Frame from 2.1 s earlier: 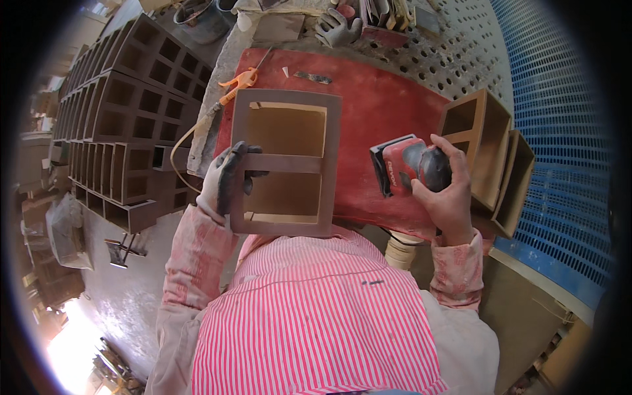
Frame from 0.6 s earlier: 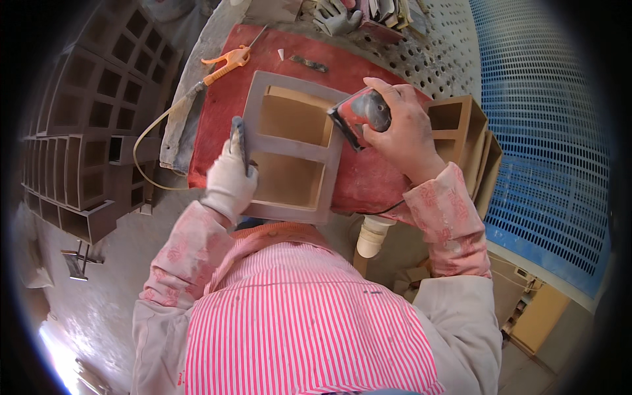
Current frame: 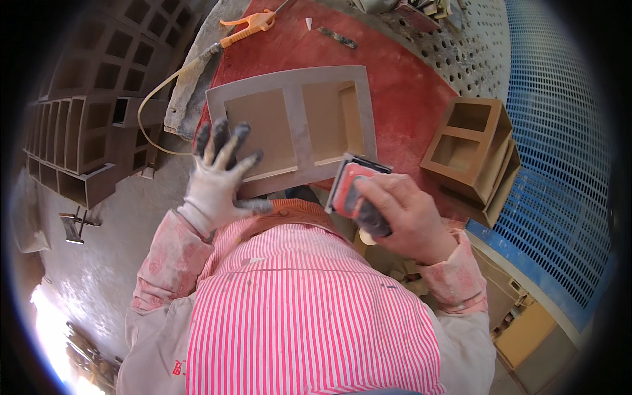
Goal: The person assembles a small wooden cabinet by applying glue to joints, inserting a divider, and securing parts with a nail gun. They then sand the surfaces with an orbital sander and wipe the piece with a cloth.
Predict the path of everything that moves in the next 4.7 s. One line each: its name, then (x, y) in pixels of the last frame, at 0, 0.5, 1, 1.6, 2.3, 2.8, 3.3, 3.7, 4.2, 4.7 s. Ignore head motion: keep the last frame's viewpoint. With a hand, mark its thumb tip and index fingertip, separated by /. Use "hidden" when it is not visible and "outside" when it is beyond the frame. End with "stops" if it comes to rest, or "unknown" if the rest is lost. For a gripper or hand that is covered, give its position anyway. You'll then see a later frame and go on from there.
small wooden cabinet with two openings: (294, 128) (298, 128) (302, 124) (302, 123) (300, 122) (297, 122) (300, 121) (303, 119) (307, 117) (303, 122)
red and black power sander: (359, 193) (329, 197) (317, 202) (319, 201) (403, 189) (396, 190) (310, 197) (318, 194) (264, 191) (283, 189)
left hand: (260, 189)/(259, 150) (258, 196)/(261, 172) (262, 195)/(262, 171) (261, 193)/(260, 170) (337, 204)/(359, 169) (251, 190)/(254, 152) (258, 188)/(261, 153) (260, 190)/(241, 145) (260, 179)/(238, 140) (260, 180)/(233, 137)
right hand: (370, 221)/(359, 184) (349, 224)/(326, 195) (334, 230)/(301, 203) (328, 224)/(298, 195) (413, 211)/(429, 164) (403, 212)/(418, 168) (325, 224)/(288, 204) (336, 222)/(301, 205) (282, 222)/(246, 190) (301, 216)/(274, 177)

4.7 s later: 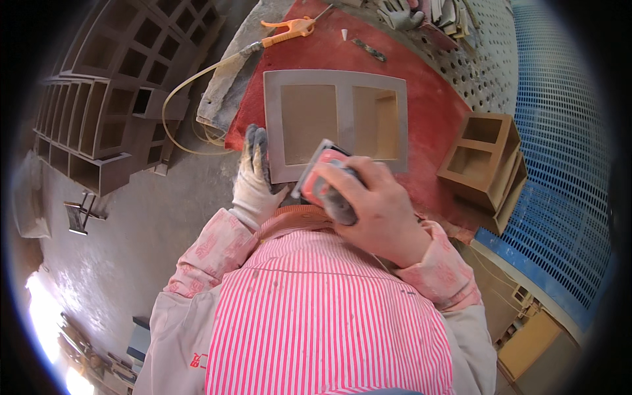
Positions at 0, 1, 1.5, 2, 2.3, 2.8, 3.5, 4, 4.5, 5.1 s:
red and black power sander: (328, 181) (350, 72) (407, 196) (433, 202) (418, 192) (370, 189) (421, 134) (449, 182) (450, 193) (449, 194)
left hand: (291, 177)/(271, 133) (290, 183)/(293, 148) (307, 181)/(310, 132) (305, 188)/(313, 144) (302, 187)/(321, 153) (296, 185)/(301, 154) (292, 185)/(301, 156) (326, 188)/(338, 150) (377, 173)/(388, 140) (371, 173)/(387, 149)
right hand: (341, 209)/(324, 168) (349, 72)/(359, 38) (410, 216)/(417, 180) (434, 221)/(450, 184) (423, 215)/(435, 177) (373, 216)/(365, 188) (429, 151)/(431, 112) (449, 202)/(463, 166) (447, 214)/(466, 181) (445, 217)/(464, 184)

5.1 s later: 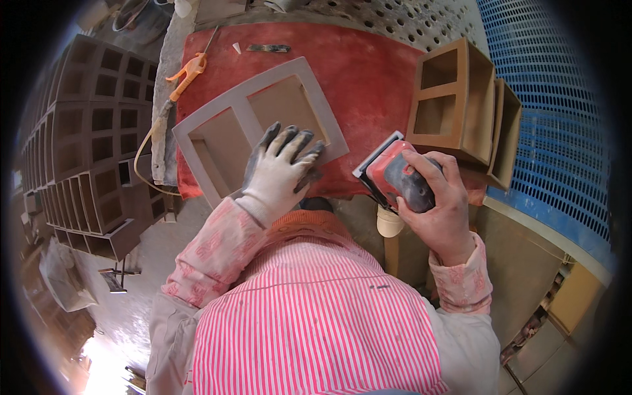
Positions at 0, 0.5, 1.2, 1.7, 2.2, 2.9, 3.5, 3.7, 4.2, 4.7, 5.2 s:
small wooden cabinet with two openings: (257, 130) (253, 129) (342, 98) (365, 114) (364, 113) (359, 114) (360, 111) (359, 110) (256, 113) (259, 131) (257, 133)
red and black power sander: (396, 173) (395, 165) (384, 160) (361, 128) (358, 125) (407, 171) (384, 118) (387, 151) (419, 168) (367, 167) (370, 148)
left hand: (310, 176)/(315, 144) (199, 157)/(180, 137) (391, 143)/(389, 95) (369, 130)/(391, 100) (366, 126)/(391, 97) (350, 121)/(390, 84) (355, 124)/(387, 90) (363, 125)/(388, 89) (193, 133)/(168, 92) (217, 154)/(181, 131) (282, 177)/(273, 139)
right hand: (405, 200)/(408, 155) (406, 189)/(409, 144) (380, 173)/(398, 136) (356, 141)/(375, 107) (355, 137)/(369, 104) (399, 180)/(430, 142) (377, 129)/(403, 94) (382, 160)/(401, 116) (421, 179)/(448, 143) (382, 185)/(388, 134) (385, 163)/(387, 110)

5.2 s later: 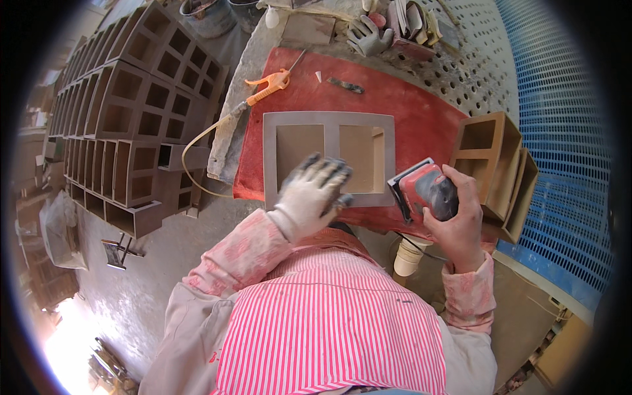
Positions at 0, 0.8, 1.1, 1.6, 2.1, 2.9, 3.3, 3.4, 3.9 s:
small wooden cabinet with two openings: (330, 159) (333, 155) (335, 155) (333, 156) (310, 161) (305, 152) (324, 139) stops
red and black power sander: (425, 193) (324, 197) (304, 205) (415, 212) (444, 199) (430, 188) (399, 188) (387, 184) (360, 166)
left hand: (343, 202)/(342, 167) (293, 209)/(268, 161) (289, 210)/(265, 167) (325, 188)/(307, 151) (305, 175)/(307, 137) (270, 167)/(256, 140) (325, 174)/(335, 144) (329, 176)/(338, 145) (328, 172)/(340, 149)
right hand: (431, 207)/(445, 167) (344, 215)/(327, 174) (322, 225)/(298, 189) (422, 227)/(428, 189) (450, 217)/(463, 178) (437, 205)/(448, 167) (398, 201)/(412, 171) (384, 196)/(400, 167) (359, 180)/(372, 152)

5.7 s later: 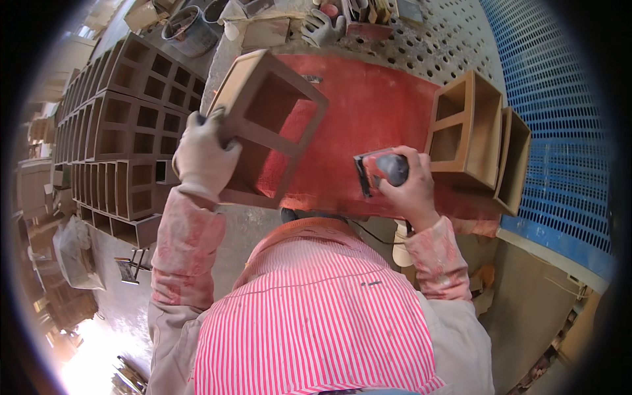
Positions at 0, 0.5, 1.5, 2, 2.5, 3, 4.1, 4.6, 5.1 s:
small wooden cabinet with two openings: (262, 130) (273, 164) (279, 155) (280, 154) (280, 155) (277, 153) (290, 139) stops
red and black power sander: (381, 170) (395, 131) (378, 112) (387, 86) (272, 112) (336, 102) (376, 88) (373, 87) (370, 84)
small white glue bottle: (231, 31) (231, 31) (231, 31) (231, 31) (231, 31) (231, 31) (231, 31) (234, 34) (255, 131)
left hand: (230, 142)/(224, 107) (256, 193)/(235, 185) (286, 140)/(287, 143) (298, 155)/(264, 139) (285, 189)/(267, 172) (289, 189)/(275, 160) (238, 116)/(217, 98) (243, 38)/(226, 34) (253, 142)/(253, 123)
right hand: (385, 179)/(396, 151) (400, 140)/(410, 112) (383, 116)/(386, 86) (394, 100)/(399, 64) (290, 118)/(259, 92) (346, 109)/(327, 75) (380, 93)/(383, 70) (378, 93)/(377, 68) (374, 88)/(373, 63)

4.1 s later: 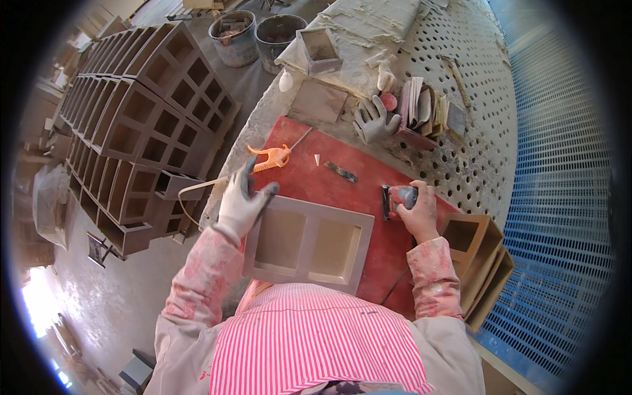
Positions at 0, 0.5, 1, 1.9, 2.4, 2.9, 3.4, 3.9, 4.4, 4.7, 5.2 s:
small white glue bottle: (285, 81) (285, 79) (287, 229) (295, 224) (282, 219) (355, 160) (235, 150) (183, 199) (268, 183) (275, 90) (298, 105)
left hand: (268, 189)/(251, 158) (293, 88)/(277, 73) (282, 237)/(286, 216) (291, 239)/(284, 227) (282, 236)/(278, 218) (346, 172)/(345, 148) (234, 163)/(227, 142) (191, 204)/(182, 193) (265, 197)/(269, 179) (274, 100)/(272, 90) (301, 113)/(298, 105)

